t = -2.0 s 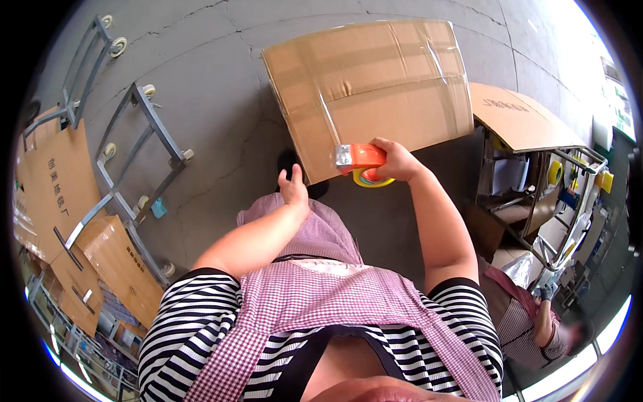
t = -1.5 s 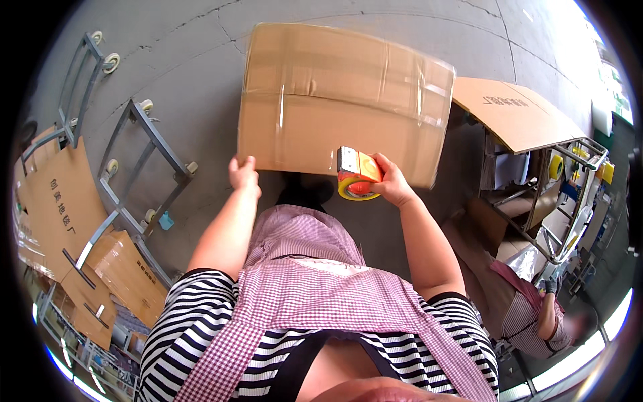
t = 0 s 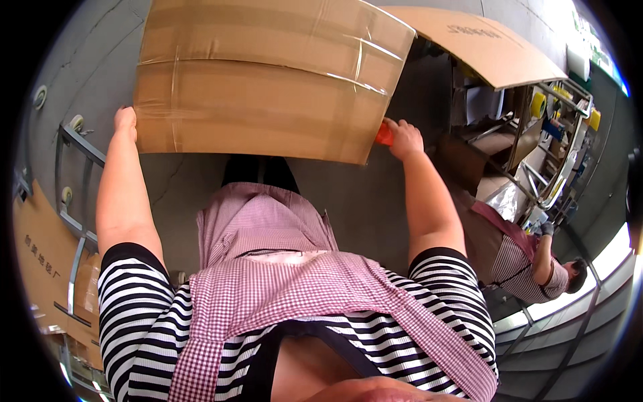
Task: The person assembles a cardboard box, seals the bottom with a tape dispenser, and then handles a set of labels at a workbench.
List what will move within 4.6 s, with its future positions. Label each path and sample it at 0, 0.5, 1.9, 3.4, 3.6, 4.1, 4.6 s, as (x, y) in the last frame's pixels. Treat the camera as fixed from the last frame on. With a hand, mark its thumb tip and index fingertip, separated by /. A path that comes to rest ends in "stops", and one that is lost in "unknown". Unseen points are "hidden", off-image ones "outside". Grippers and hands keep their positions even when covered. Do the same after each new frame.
large taped cardboard box: (266, 80) (266, 80) (267, 76) (306, 85) (303, 91) (314, 70) (318, 12)
orange tape dispenser with yellow roll: (385, 134) (376, 185) (384, 192) (346, 200) (343, 200) (354, 173) (438, 73)
left hand: (131, 101)/(129, 101) (338, 150)/(352, 159) (151, 127)/(169, 124) (382, 7)/outside outside outside (274, 77)/(264, 103)
right hand: (394, 145)/(390, 121) (386, 198)/(397, 171) (387, 197)/(397, 178) (351, 209)/(353, 186) (348, 208)/(351, 183) (355, 182)/(363, 168) (437, 83)/(439, 75)

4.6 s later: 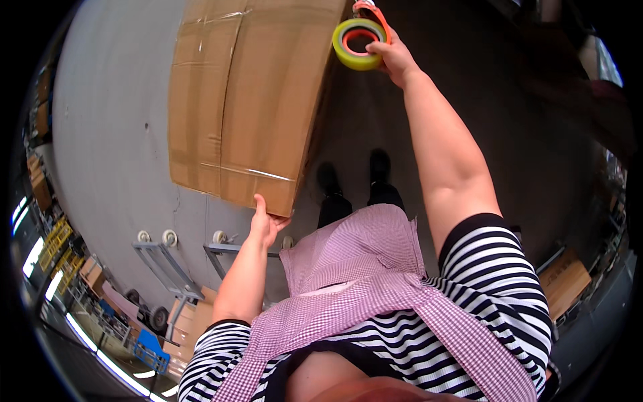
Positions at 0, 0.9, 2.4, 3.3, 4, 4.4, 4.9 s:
large taped cardboard box: (251, 100) (293, 96) (257, 85) (237, 117) (288, 65) (273, 69) (271, 60)
orange tape dispenser with yellow roll: (362, 38) (368, 204) (355, 173) (320, 35) (375, 188) (377, 155) (350, 198)
left hand: (255, 198)/(279, 202) (231, 128)/(217, 132) (205, 140)/(204, 133) (252, 190)/(284, 181) (300, 114)/(313, 119) (237, 125)/(204, 129) (235, 122)/(203, 129)
right hand: (369, 53)/(372, 33) (369, 219)/(389, 186) (362, 187)/(373, 149) (326, 25)/(317, 1) (384, 202)/(386, 159) (394, 157)/(369, 137) (368, 197)/(349, 174)

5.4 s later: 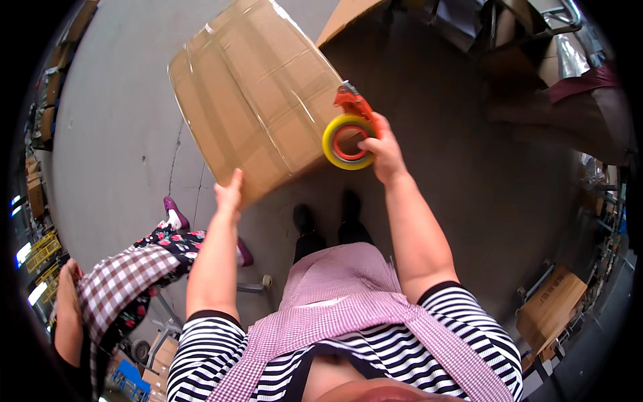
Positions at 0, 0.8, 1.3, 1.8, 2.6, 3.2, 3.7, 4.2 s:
large taped cardboard box: (259, 98) (447, 192) (454, 187) (477, 178) (483, 171) stops
orange tape dispenser with yellow roll: (351, 133) (460, 255) (472, 255) (477, 217) (529, 40) (556, 18) stops
left hand: (244, 172)/(234, 177) (368, 242)/(345, 211) (390, 229)/(384, 200) (381, 209)/(373, 186) (368, 132)/(367, 108) (461, 25)/(468, 16) (498, 33)/(503, 28) (526, 46)/(534, 44)
right hand: (366, 146)/(366, 113) (458, 256)/(463, 241) (467, 261)/(472, 246) (473, 223)/(478, 216) (545, 54)/(546, 53) (543, 104)/(540, 101) (569, 130)/(566, 128) (563, 137)/(562, 137)

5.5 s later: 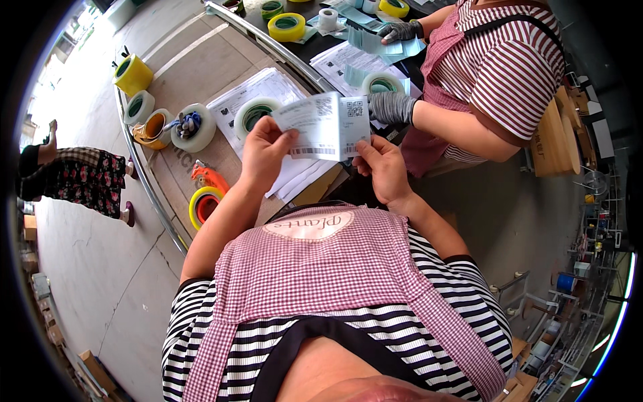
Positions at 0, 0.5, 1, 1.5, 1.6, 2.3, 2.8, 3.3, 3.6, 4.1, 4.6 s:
strip of printed labels: (321, 127) (310, 121) (286, 128) (302, 129) (302, 129) (298, 132) (298, 130) (298, 131) (298, 132) (297, 133) (293, 134)
left hand: (292, 130)/(290, 124) (235, 136)/(230, 133) (214, 146)/(210, 140) (203, 162)/(199, 155) (203, 163)/(199, 156) (207, 166)/(203, 160) (205, 167)/(201, 161) (204, 167)/(201, 160) (204, 168)/(201, 161) (206, 169)/(202, 162) (213, 170)/(206, 160)
right hand: (361, 143)/(354, 149) (388, 126)/(385, 131) (371, 139)/(379, 134) (383, 135)/(381, 133) (382, 136)/(380, 133) (386, 130)/(384, 128) (383, 131)/(380, 130) (379, 131)/(381, 132) (378, 132)/(381, 132) (382, 130)/(380, 130) (384, 127)/(382, 127)

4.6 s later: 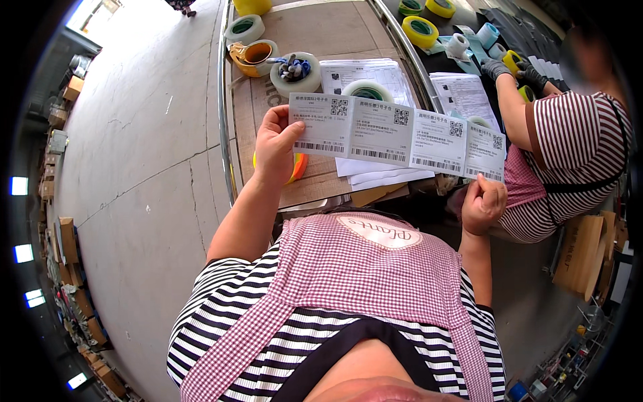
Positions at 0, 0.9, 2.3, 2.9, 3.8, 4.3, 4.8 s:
strip of printed labels: (402, 135) (389, 128) (500, 174) (510, 168) (490, 141) stops
left hand: (300, 123)/(297, 109) (313, 122)/(310, 107) (429, 173)/(438, 155) (455, 142)/(463, 136) stops
right hand: (479, 176)/(480, 177) (470, 171)/(476, 175) (458, 196)/(456, 191) (476, 200)/(473, 199) (475, 175)/(477, 172) stops

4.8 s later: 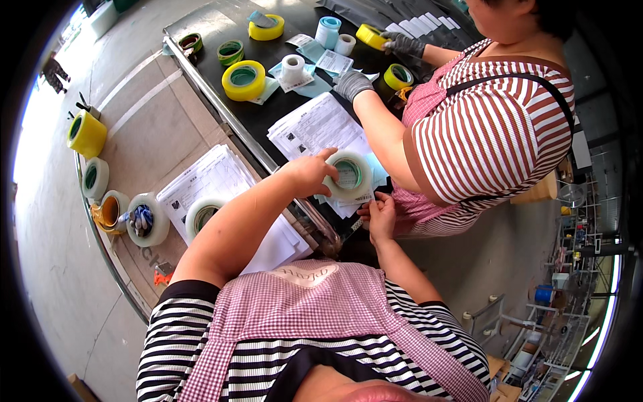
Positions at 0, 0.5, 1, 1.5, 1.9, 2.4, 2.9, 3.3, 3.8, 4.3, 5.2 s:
left hand: (325, 195)/(333, 182) (323, 161)/(317, 152) (312, 156)/(305, 146) (311, 152)/(305, 143) (307, 134)/(302, 133) (310, 166)/(309, 150) (310, 160)/(311, 152) (311, 163)/(312, 154) (313, 166)/(311, 153) (308, 162)/(311, 152) (313, 168)/(320, 154)
right hand: (372, 199)/(374, 194) (372, 201)/(375, 195) (371, 202)/(374, 195) (370, 203)/(373, 196) (363, 223)/(365, 220) (346, 239)/(343, 232) (341, 247)/(338, 239) (352, 245)/(352, 234) (364, 242)/(367, 238) (363, 236)/(365, 232) (351, 194)/(351, 182)

